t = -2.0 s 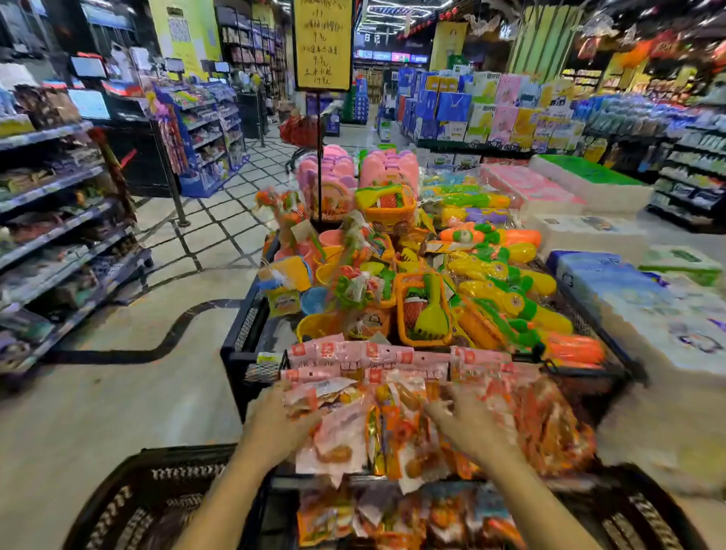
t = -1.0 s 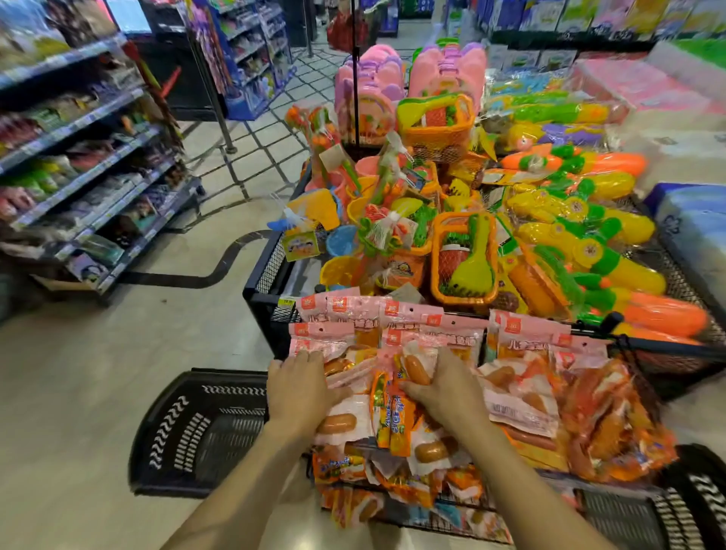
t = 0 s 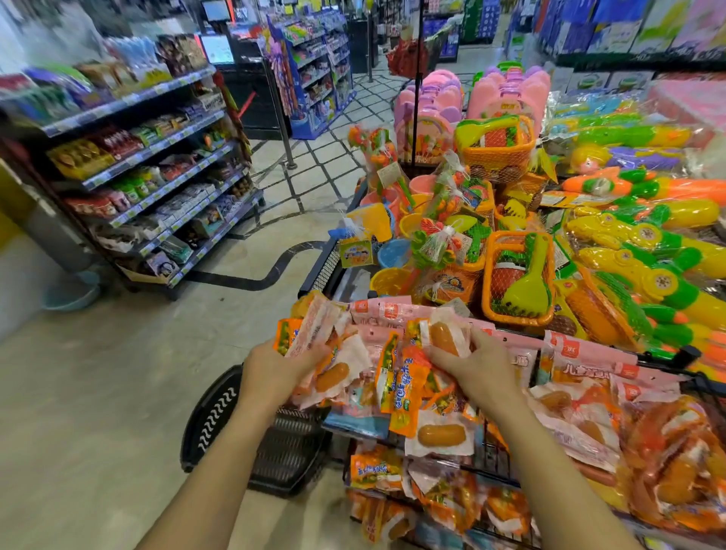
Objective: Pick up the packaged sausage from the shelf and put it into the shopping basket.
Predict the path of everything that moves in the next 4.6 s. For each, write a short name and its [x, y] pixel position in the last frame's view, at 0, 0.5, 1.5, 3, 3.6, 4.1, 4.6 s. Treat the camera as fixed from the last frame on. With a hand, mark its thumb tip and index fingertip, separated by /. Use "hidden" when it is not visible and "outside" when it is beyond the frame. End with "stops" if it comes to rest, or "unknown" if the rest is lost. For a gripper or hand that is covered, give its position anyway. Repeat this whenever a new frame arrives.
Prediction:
bunch of small white and orange sausage packets: [322, 352] [172, 318] [211, 372] [264, 423] [245, 418] [245, 418] hidden
bunch of orange and white corn sausage packets: [425, 383] [258, 334] [259, 399] [299, 442] stops
left hand: [327, 348]/[312, 352] [184, 313]/[178, 315] [216, 374]/[209, 379] [266, 423]/[256, 414] [194, 386]/[190, 388] [163, 314]/[165, 302] [262, 340]/[265, 319]
right hand: [425, 348]/[438, 341] [263, 309]/[279, 300] [253, 375]/[267, 371] [293, 425]/[312, 422] [237, 393]/[254, 388] [204, 334]/[230, 317] [295, 385]/[330, 365]

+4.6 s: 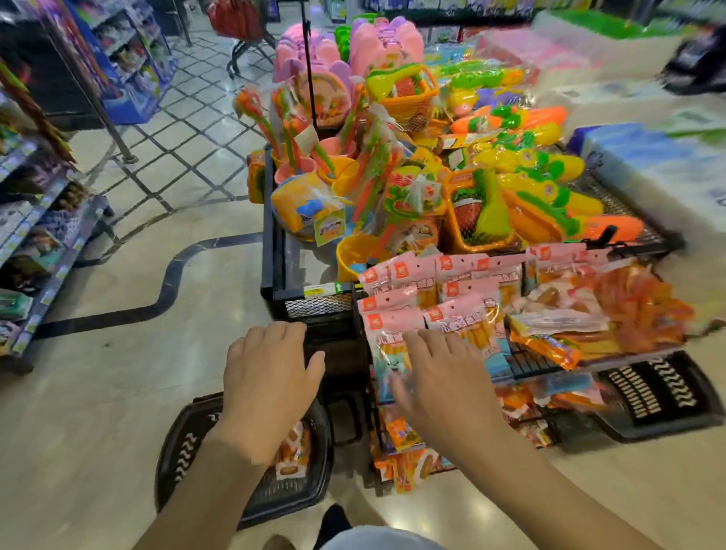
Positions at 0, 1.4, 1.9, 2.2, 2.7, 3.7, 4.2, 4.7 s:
bunch of white, yellow and orange sausage packets: [556, 323] [556, 323] [564, 331] [558, 338] [560, 336] [554, 341] [403, 446] outside
bunch of orange and red sausage packets: [641, 306] [641, 306] [635, 288] [629, 289] [641, 303] [681, 302] [535, 380] [317, 499]
left hand: [325, 340]/[307, 320] [596, 312]/[558, 282] [595, 320]/[534, 288] [604, 319]/[544, 311] [583, 314]/[561, 314] [560, 310]/[548, 307] [394, 417]/[376, 423] outside
right hand: [389, 370]/[407, 336] [650, 300]/[688, 279] [621, 295]/[658, 274] [607, 296]/[648, 271] [638, 304]/[653, 279] [676, 296]/[693, 260] [525, 370]/[538, 321] [312, 484]/[310, 410]

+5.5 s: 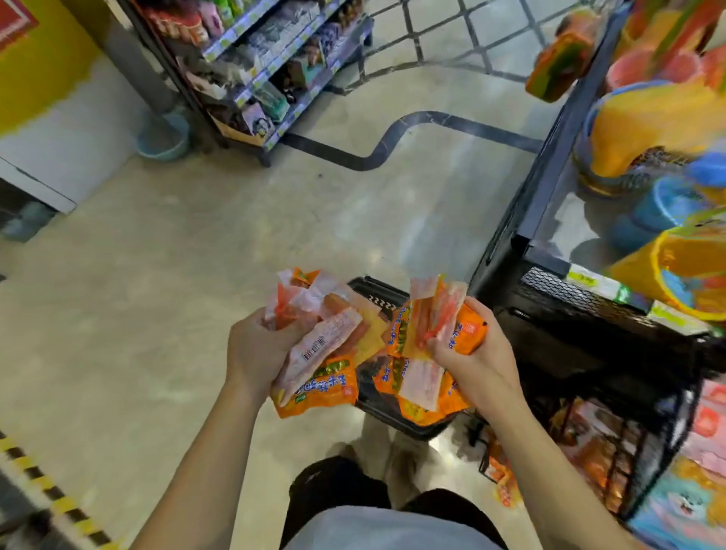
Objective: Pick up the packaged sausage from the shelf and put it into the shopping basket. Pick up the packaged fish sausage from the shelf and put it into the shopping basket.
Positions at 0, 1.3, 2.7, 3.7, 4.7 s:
bunch of white, yellow and orange sausage packets: [322, 342] [367, 354] [380, 364] stops
bunch of orange and red sausage packets: [431, 349] [399, 368] [410, 381] stops
left hand: [313, 312]/[304, 321] [370, 351]/[365, 347] [337, 300]/[330, 291] outside outside
right hand: [429, 341]/[454, 298] [400, 369]/[417, 356] [406, 340]/[436, 324] outside outside

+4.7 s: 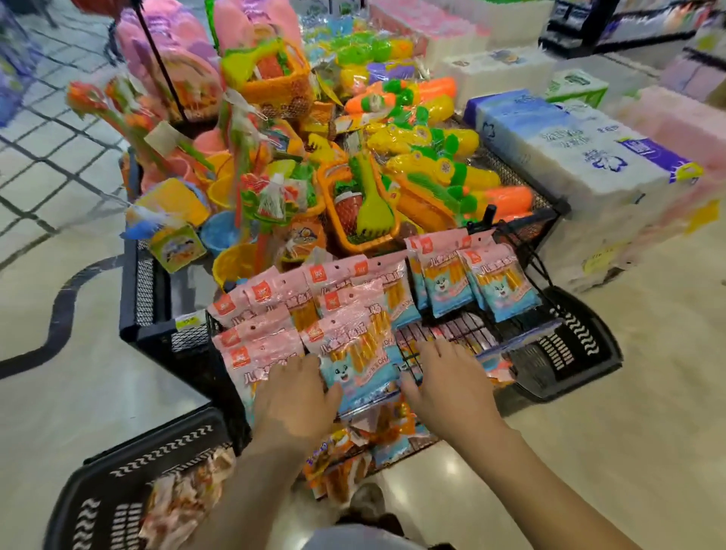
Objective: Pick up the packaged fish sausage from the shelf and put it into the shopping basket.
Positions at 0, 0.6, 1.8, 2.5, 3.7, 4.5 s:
pink and blue fish sausage pack: [354, 361] [354, 361] [370, 306] [622, 276] [558, 291] [498, 358]
pink and blue fish sausage pack: [357, 306] [357, 306] [433, 303] [693, 294] [604, 295] [526, 345]
left hand: [338, 376]/[319, 372] [358, 360]/[322, 359] [369, 307]/[370, 318] [624, 278]/[621, 288] [562, 292]/[557, 290] [502, 360]/[497, 360]
right hand: [400, 366]/[417, 340] [379, 326]/[387, 325] [446, 301]/[447, 298] [718, 300]/[717, 294] [615, 294]/[614, 293] [533, 344]/[531, 343]

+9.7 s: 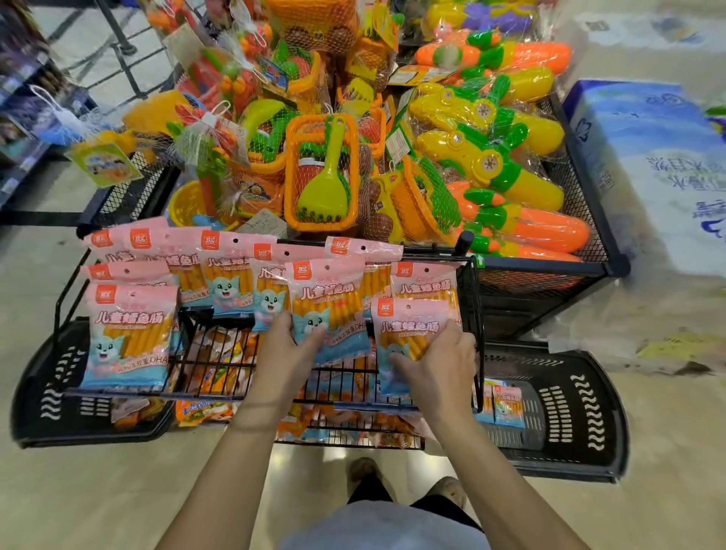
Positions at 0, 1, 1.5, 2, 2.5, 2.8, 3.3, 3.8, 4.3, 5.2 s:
pink and blue fish sausage pack: [328, 308] [407, 295] [608, 323] [642, 356] [540, 393] [503, 402] [481, 402] [483, 402] stops
pink and blue fish sausage pack: [411, 344] [518, 340] [699, 358] outside [601, 404] [549, 411] [515, 406] [511, 404] [516, 408] [516, 408]
left hand: [322, 324]/[314, 326] [399, 313]/[396, 308] [602, 343]/[599, 324] [642, 372]/[630, 358] [537, 402]/[533, 393] [503, 410]/[498, 403] [478, 410]/[475, 403] [481, 408]/[470, 403] [519, 413]/[504, 400] [671, 394]/[627, 366]
right hand: [391, 355]/[436, 330] [503, 344]/[538, 320] [701, 368]/[715, 344] outside [593, 403]/[608, 395] [546, 413]/[553, 402] [513, 409]/[518, 399] [510, 409]/[515, 400] [559, 419]/[565, 410] outside/[719, 379]

